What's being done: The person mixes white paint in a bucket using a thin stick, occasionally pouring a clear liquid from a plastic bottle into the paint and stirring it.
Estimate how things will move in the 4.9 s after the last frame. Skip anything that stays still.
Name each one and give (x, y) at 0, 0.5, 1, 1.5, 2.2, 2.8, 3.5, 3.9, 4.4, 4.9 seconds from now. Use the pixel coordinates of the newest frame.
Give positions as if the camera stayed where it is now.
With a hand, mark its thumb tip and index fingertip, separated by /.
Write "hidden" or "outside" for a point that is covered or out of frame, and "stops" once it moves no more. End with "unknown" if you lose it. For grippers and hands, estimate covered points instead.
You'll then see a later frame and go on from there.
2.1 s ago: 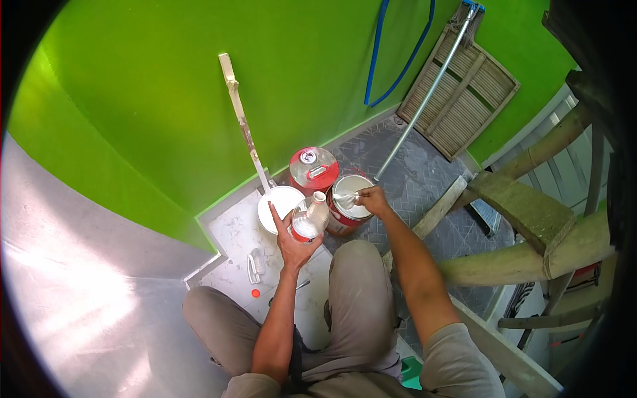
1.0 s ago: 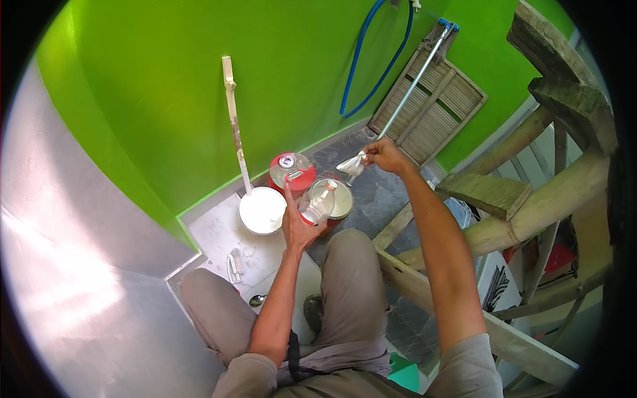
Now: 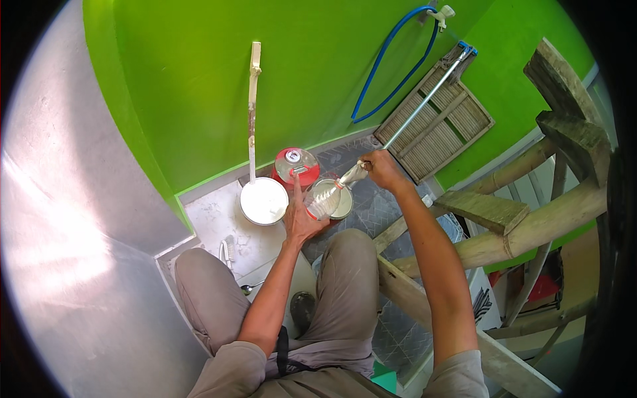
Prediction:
right hand: (366, 165)/(357, 161) (366, 165)/(362, 163) (358, 164)/(361, 167) (358, 164)/(359, 167) (356, 165)/(357, 166) (357, 166)/(358, 167) (357, 168)/(358, 169) (355, 170)/(356, 171) (352, 171)/(355, 172) (351, 174)/(355, 174)

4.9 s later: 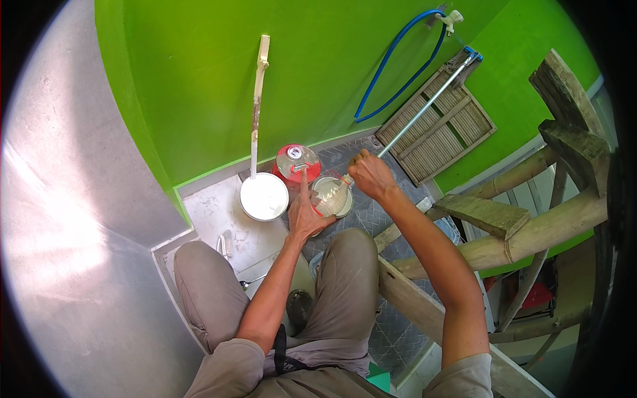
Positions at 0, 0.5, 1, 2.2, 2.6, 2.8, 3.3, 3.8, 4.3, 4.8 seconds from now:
clear plastic bottle with red label: (330, 198) (329, 197) hidden (329, 197) (329, 197) (327, 197) (329, 197) (325, 198) (318, 203) (303, 209)
small paint-coated plastic scoop: (349, 178) (347, 178) (346, 178) (345, 177) (346, 178) (344, 178) (345, 178) (350, 175) (346, 188) (323, 202)
right hand: (352, 173)/(357, 173) (347, 176)/(354, 174) (347, 173)/(353, 174) (346, 174)/(352, 175) (346, 176)/(352, 175) (346, 175)/(351, 175) (347, 176)/(352, 176) (358, 163)/(357, 167) (355, 180)/(352, 178) (329, 198)/(328, 194)

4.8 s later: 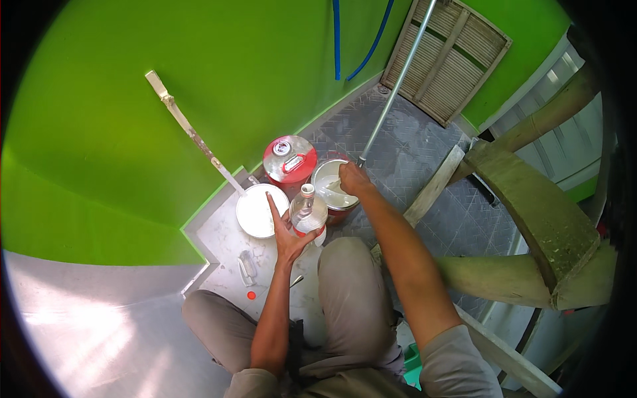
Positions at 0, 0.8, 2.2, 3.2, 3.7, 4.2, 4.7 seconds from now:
clear plastic bottle with red label: (308, 212) (302, 222) (303, 220) (300, 219) (302, 217) (308, 205) (293, 213)
small paint-coated plastic scoop: (337, 186) (327, 191) hidden hidden (337, 183) (352, 164) (342, 184)
left hand: (318, 229)/(267, 194) (312, 237)/(258, 202) (312, 233)/(258, 200) (310, 234)/(256, 202) (313, 233)/(259, 199) (318, 222)/(264, 187) (305, 229)/(246, 198)
right hand: (343, 179)/(341, 174) (332, 184)/(335, 188) (333, 190)/(334, 189) (335, 190)/(331, 188) (349, 179)/(344, 176) (365, 160)/(360, 156) (352, 179)/(347, 174)

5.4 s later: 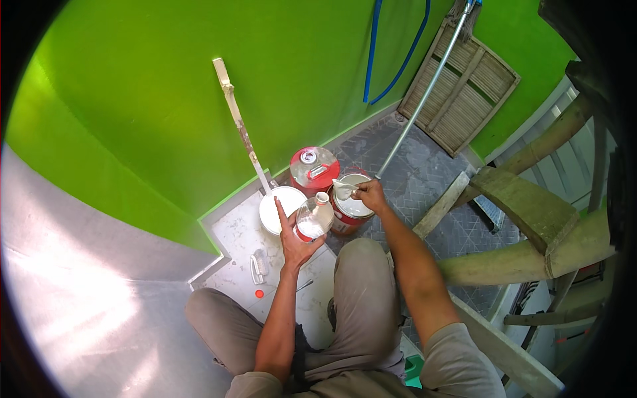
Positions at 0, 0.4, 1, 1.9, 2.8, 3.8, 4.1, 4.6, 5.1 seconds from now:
clear plastic bottle with red label: (314, 218) (321, 215) (335, 207) (337, 206) (342, 205) stops
small paint-coated plastic scoop: (344, 189) (359, 174) (378, 169) (374, 174) (374, 173) (370, 175) (370, 175) (367, 179) (366, 181)
left hand: (322, 233)/(271, 199) (329, 232)/(283, 193) (338, 223)/(296, 183) (342, 222)/(300, 181) (344, 221)/(303, 181) (353, 223)/(306, 180) (348, 222)/(306, 180) stops
right hand: (350, 194)/(348, 189) (372, 173)/(369, 170) (394, 163)/(385, 159) (388, 163)/(378, 162) (383, 161)/(386, 163) (377, 165)/(383, 166) (378, 165)/(384, 166) (376, 169)/(380, 169) (375, 170)/(381, 171)

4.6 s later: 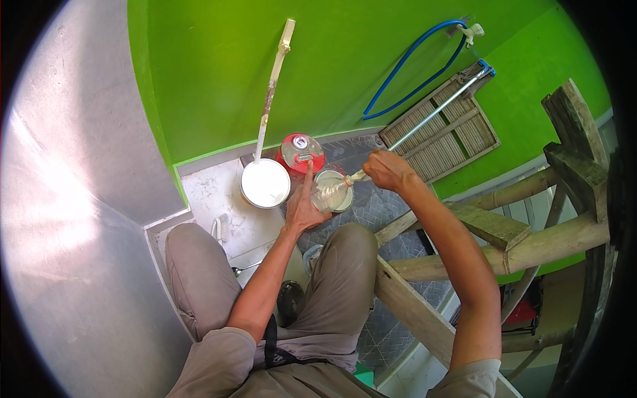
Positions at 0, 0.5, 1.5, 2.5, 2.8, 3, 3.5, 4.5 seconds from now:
right hand: (370, 170)/(372, 172) (369, 171)/(372, 174) (366, 172)/(368, 176) (361, 174)/(366, 175) stops

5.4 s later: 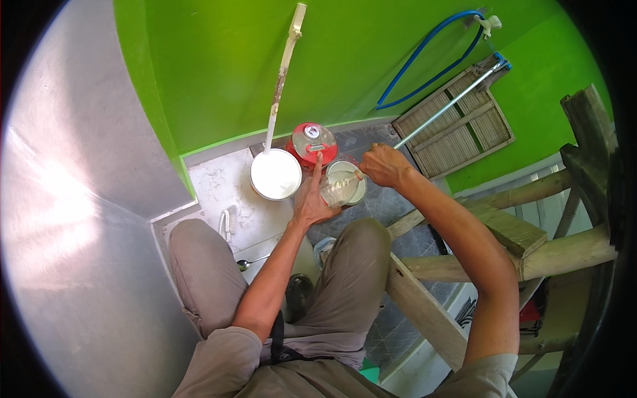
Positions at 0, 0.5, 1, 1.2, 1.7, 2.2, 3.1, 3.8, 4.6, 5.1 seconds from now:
clear plastic bottle with red label: (339, 188) (334, 189) (325, 190) (313, 200) (302, 222) stops
small paint-coated plastic scoop: (360, 173) (362, 169) (359, 169) (343, 178) hidden hidden hidden (328, 188) hidden hidden
left hand: (338, 207)/(313, 151) (330, 205)/(307, 152) (325, 208)/(295, 157) (316, 218)/(285, 168) (305, 235)/(277, 192) stops
right hand: (369, 168)/(371, 169) (376, 169)/(374, 166) (369, 167)/(368, 162) (354, 175)/(350, 167) (329, 197)/(328, 193) (328, 197)/(327, 194) (322, 190)/(324, 187) (330, 184)/(329, 184) (332, 192)/(330, 189) (325, 190)/(326, 187)

